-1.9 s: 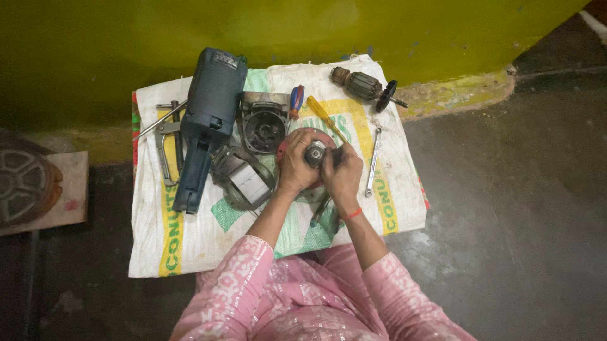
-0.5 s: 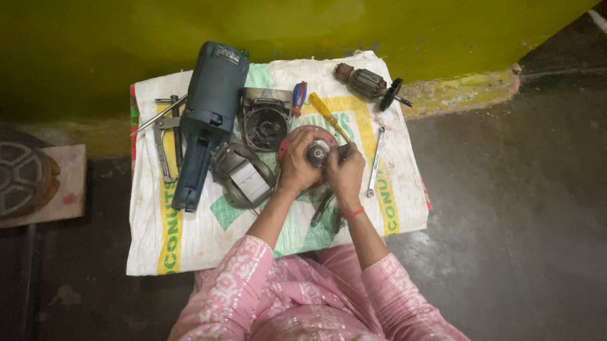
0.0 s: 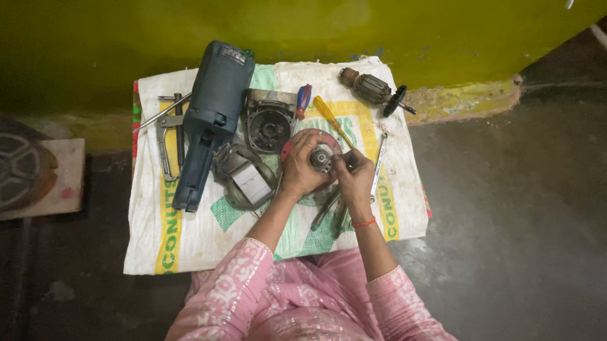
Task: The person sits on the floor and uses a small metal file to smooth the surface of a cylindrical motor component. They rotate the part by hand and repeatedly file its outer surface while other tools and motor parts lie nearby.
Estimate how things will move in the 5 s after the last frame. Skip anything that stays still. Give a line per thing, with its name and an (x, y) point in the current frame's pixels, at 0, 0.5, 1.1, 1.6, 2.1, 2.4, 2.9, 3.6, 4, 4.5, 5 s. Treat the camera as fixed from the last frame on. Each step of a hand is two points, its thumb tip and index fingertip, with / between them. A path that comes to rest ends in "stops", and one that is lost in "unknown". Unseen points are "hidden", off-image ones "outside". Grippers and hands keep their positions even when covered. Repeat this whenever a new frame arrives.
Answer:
small dark metal file: (348, 160) (349, 161) (350, 166) (345, 158) (348, 163) (356, 162) (349, 162) (339, 156) (338, 156) (339, 168) (339, 152)
left hand: (335, 167)/(329, 145) (329, 168)/(326, 145) (333, 164)/(327, 145) (331, 161)/(327, 144) (330, 172)/(335, 147) (318, 185)/(335, 130) (330, 171)/(330, 143) (331, 169)/(332, 144) (328, 173)/(331, 145) (331, 166)/(331, 143) (333, 171)/(331, 144)
right hand: (336, 154)/(339, 163) (335, 152)/(334, 161) (336, 152)/(337, 159) (335, 154)/(338, 163) (334, 152)/(336, 160) (340, 153)/(341, 160) (337, 156)/(339, 155) (328, 157)/(331, 150) (331, 158)/(332, 152) (333, 161)/(335, 157) (331, 154)/(335, 151)

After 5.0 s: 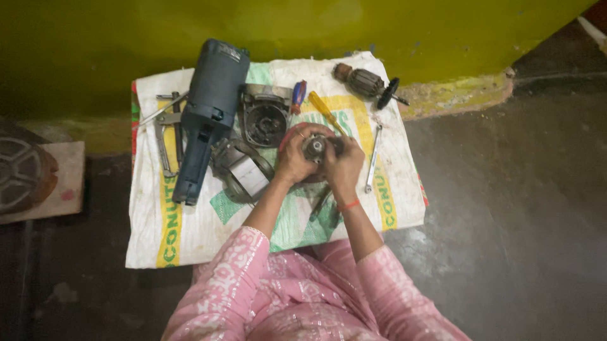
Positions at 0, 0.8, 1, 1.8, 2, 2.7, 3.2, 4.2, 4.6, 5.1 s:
small dark metal file: (336, 146) (335, 153) (334, 151) (335, 146) (339, 157) (350, 153) (334, 163) (332, 156) stops
right hand: (328, 148)/(332, 146) (326, 149)/(329, 147) (326, 149)/(331, 150) (329, 146)/(333, 145) (331, 150)/(336, 149) (343, 147)/(346, 146) (331, 162)/(326, 151) (333, 159)/(327, 148) (331, 165)/(326, 156) (331, 161)/(325, 153)

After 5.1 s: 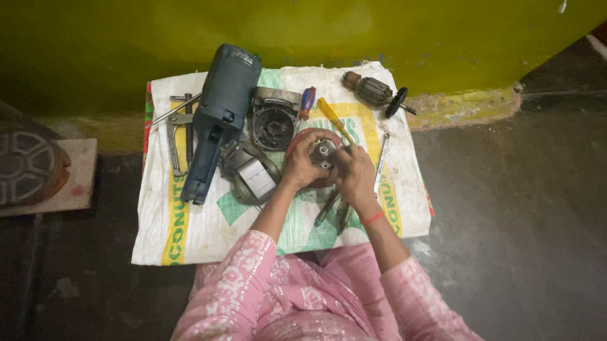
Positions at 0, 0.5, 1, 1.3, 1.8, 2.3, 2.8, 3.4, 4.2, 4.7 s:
small dark metal file: (339, 161) (337, 164) (362, 158) (342, 162) (335, 166) (337, 164) stops
left hand: (333, 171)/(331, 143) (330, 167)/(331, 141) (333, 168)/(329, 138) (337, 163)/(329, 139) (333, 158)/(330, 141) (333, 159)/(330, 140) (336, 162)/(331, 140) (332, 156)/(331, 140) (334, 161)/(330, 139) (335, 161)/(330, 141)
right hand: (336, 168)/(331, 159) (335, 170)/(330, 156) (351, 153)/(350, 156) (333, 154)/(340, 162) (329, 158)/(335, 164) (330, 154)/(338, 162) (332, 157)/(342, 169) (330, 156)/(338, 163) (330, 156)/(336, 161) (331, 155)/(340, 165)

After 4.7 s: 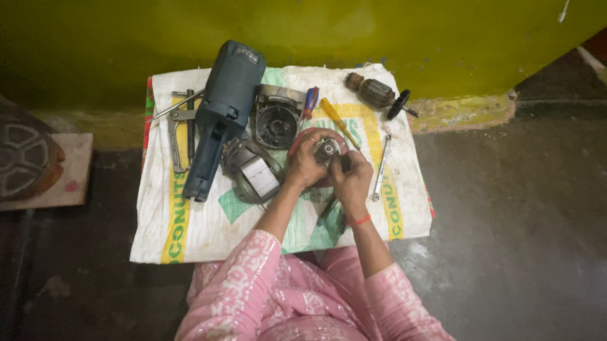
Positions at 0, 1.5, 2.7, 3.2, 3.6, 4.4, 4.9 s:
small dark metal file: (344, 163) (345, 163) (347, 161) (348, 146) (345, 145) (345, 144) (349, 152)
right hand: (335, 154)/(343, 164) (337, 154)/(342, 159) (340, 152)/(345, 159) (340, 147)/(344, 149) stops

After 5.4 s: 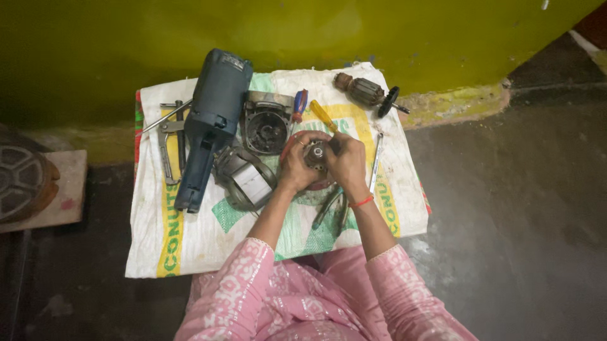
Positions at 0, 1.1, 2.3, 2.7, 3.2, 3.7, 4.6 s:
small dark metal file: (334, 146) (338, 148) (338, 147) (340, 146) (342, 171) (340, 166) (343, 164)
left hand: (333, 171)/(326, 139) (333, 172)/(331, 141) (333, 170)/(329, 140) (331, 170)/(329, 140) (330, 166)/(326, 137) (331, 161)/(321, 137) (333, 158)/(323, 136)
right hand: (329, 149)/(334, 149) (333, 153)/(337, 151) (331, 148)/(337, 148) (331, 149)/(337, 147) (333, 165)/(336, 166) (333, 158)/(338, 163) (332, 156)/(336, 162)

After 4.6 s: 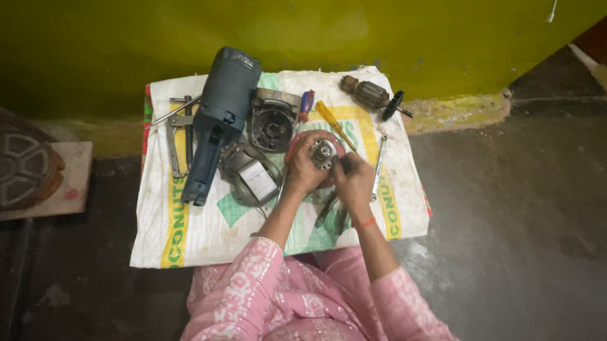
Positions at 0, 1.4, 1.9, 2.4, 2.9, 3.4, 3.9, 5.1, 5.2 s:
small dark metal file: (345, 164) (360, 171) (343, 167) (330, 174) (331, 170) stops
left hand: (336, 157)/(327, 135) (334, 168)/(306, 138) stops
right hand: (335, 156)/(339, 161) (350, 165)/(349, 168) (335, 163)/(339, 155) (327, 174)/(331, 159) (330, 173)/(332, 156) (329, 165)/(331, 148) (331, 166)/(329, 147) (328, 167)/(329, 153) (329, 165)/(330, 151)

